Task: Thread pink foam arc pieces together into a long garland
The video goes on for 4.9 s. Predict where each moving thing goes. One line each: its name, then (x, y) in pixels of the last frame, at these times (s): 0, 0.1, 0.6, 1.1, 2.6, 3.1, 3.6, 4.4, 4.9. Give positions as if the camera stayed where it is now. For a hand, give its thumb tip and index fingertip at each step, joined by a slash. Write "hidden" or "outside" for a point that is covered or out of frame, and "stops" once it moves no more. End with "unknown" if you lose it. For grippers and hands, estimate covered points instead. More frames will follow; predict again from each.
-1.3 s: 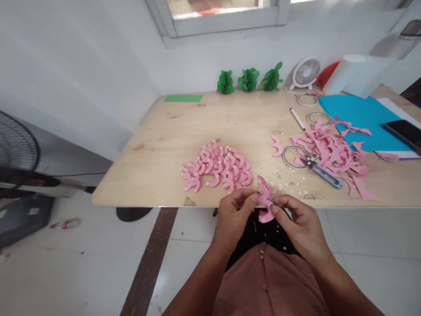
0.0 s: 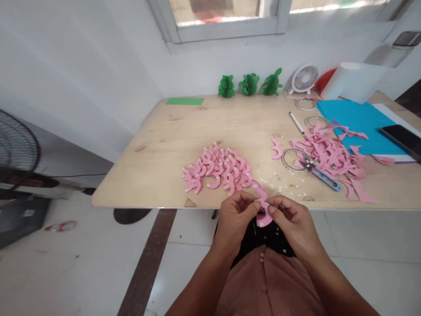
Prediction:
pink foam arc garland bundle: (263, 205) (263, 206) (260, 212) (261, 211) (266, 223) (266, 225) (270, 223) (273, 217) (273, 217)
left hand: (264, 203)/(258, 203) (264, 204)/(257, 205) (257, 195)/(254, 194) (254, 195)/(253, 194) (261, 205)/(265, 206) (260, 204)/(265, 207) (257, 200)/(260, 202) (257, 192)/(260, 189) (236, 200)/(238, 197)
right hand: (267, 206)/(261, 209) (266, 206)/(262, 211) (264, 213)/(260, 216) (268, 213)/(259, 206) (267, 210)/(261, 207) (266, 210)/(260, 209) (268, 206)/(262, 207) (274, 201)/(268, 203) (274, 203)/(270, 201)

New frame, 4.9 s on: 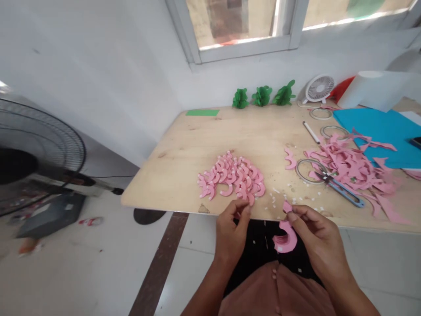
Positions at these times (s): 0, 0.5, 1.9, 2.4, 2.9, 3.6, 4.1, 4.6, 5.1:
pink foam arc garland bundle: (287, 230) (281, 230) (208, 192) (206, 188) (208, 188) (210, 187) (213, 189) (208, 191) (207, 193)
pink foam double-arc piece: hidden (205, 187) (206, 200) (201, 203) (201, 203) (209, 203) (201, 205) (206, 207) (201, 208)
left hand: (249, 209)/(250, 206) (201, 193)/(199, 189) (206, 205)/(206, 204) (200, 211)/(199, 212) (199, 210)/(198, 212) (204, 202)/(201, 204) (196, 211)/(194, 211) (200, 212)/(200, 212) (199, 216)/(197, 217)
right hand: (287, 215)/(283, 212) (283, 214)/(281, 212) (208, 174)/(208, 177) (205, 171)/(206, 173) unknown

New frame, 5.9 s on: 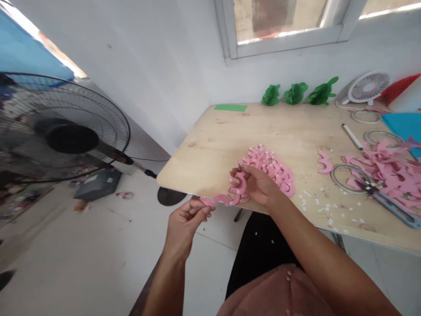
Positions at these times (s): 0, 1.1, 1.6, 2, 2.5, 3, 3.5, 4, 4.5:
pink foam arc garland bundle: (239, 184) (274, 220) (279, 219) (278, 218) (282, 222) (290, 231) (286, 231) (285, 231) (285, 235)
pink foam double-arc piece: (217, 200) (260, 196) (268, 193) (268, 189) (266, 196) (293, 242) (286, 239) stops
left hand: (210, 209)/(206, 210) (261, 200)/(257, 196) (265, 191)/(258, 186) (267, 191)/(257, 185) (255, 185)/(249, 185) (288, 226)/(292, 226) (285, 218)/(284, 221) (286, 216)/(286, 221) (289, 217)/(283, 224)
right hand: (241, 166)/(240, 169) (274, 206)/(270, 208) (280, 206)/(275, 209) (282, 206)/(277, 209) (284, 209)/(279, 210) (285, 213)/(281, 214) (286, 216)/(279, 212) (286, 216)/(279, 213) (286, 220)/(282, 222)

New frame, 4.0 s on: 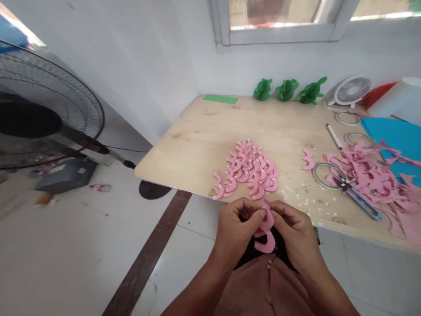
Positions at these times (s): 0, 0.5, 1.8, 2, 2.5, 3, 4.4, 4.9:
pink foam arc garland bundle: (264, 226) (263, 230) (265, 239) (267, 238) (271, 245) (271, 247) stops
pink foam double-arc piece: (266, 231) (266, 234) (270, 240) (273, 239) (277, 244) (277, 247) stops
left hand: (267, 211)/(266, 216) (269, 213)/(262, 219) (269, 224)/(260, 225) (268, 224)/(259, 220) (266, 216)/(268, 212) (264, 216)/(265, 216) (263, 224)/(263, 215) (263, 224)/(263, 217)
right hand: (266, 212)/(260, 209) (266, 215)/(262, 218) (266, 223)/(259, 220) (267, 218)/(263, 218) (266, 223)/(261, 220) (264, 223)/(259, 224) (263, 223)/(260, 222) (262, 219)/(259, 223)

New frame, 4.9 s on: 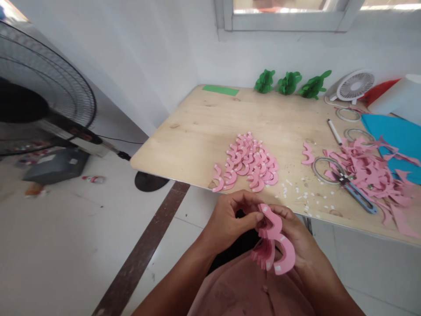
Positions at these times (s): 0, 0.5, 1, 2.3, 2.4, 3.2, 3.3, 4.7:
pink foam arc garland bundle: (272, 239) (267, 238) (265, 235) (261, 233) stops
pink foam double-arc piece: (278, 238) (273, 237) (270, 234) (263, 233) stops
left hand: (265, 216)/(265, 209) (260, 216)/(263, 210) (260, 217)/(262, 202) (257, 213)/(260, 204) (258, 211)/(260, 206) (256, 213)/(260, 201) (256, 212)/(260, 204) (248, 205)/(250, 200)
right hand: (264, 211)/(260, 215) (262, 214)/(259, 214) (262, 214)/(260, 213) (263, 213)/(255, 219) (259, 214)/(254, 217) (259, 215)/(255, 218) (259, 215)/(255, 217) (257, 216)/(253, 220)

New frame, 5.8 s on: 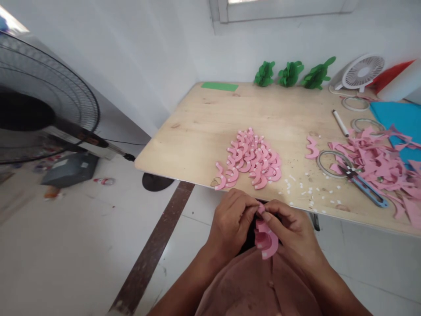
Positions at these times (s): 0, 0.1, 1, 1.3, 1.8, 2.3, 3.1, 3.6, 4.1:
pink foam arc garland bundle: (266, 233) (266, 233) (290, 220) (294, 217) (294, 217) (300, 216) (314, 212) stops
pink foam double-arc piece: (268, 233) (269, 233) (293, 221) (296, 217) (296, 218) (302, 217) (317, 213) stops
left hand: (256, 207)/(261, 209) (255, 205)/(260, 209) (280, 176)/(283, 171) (295, 198)/(294, 195) (290, 196)/(287, 181) (296, 194)/(295, 178) (293, 167)/(299, 166) (299, 169)/(296, 178) (290, 171)/(299, 173)
right hand: (263, 214)/(259, 217) (263, 213)/(258, 217) (292, 203)/(286, 207) (294, 202)/(287, 206) (293, 202)/(284, 203) (297, 199)/(289, 204) (317, 196)/(309, 198) stops

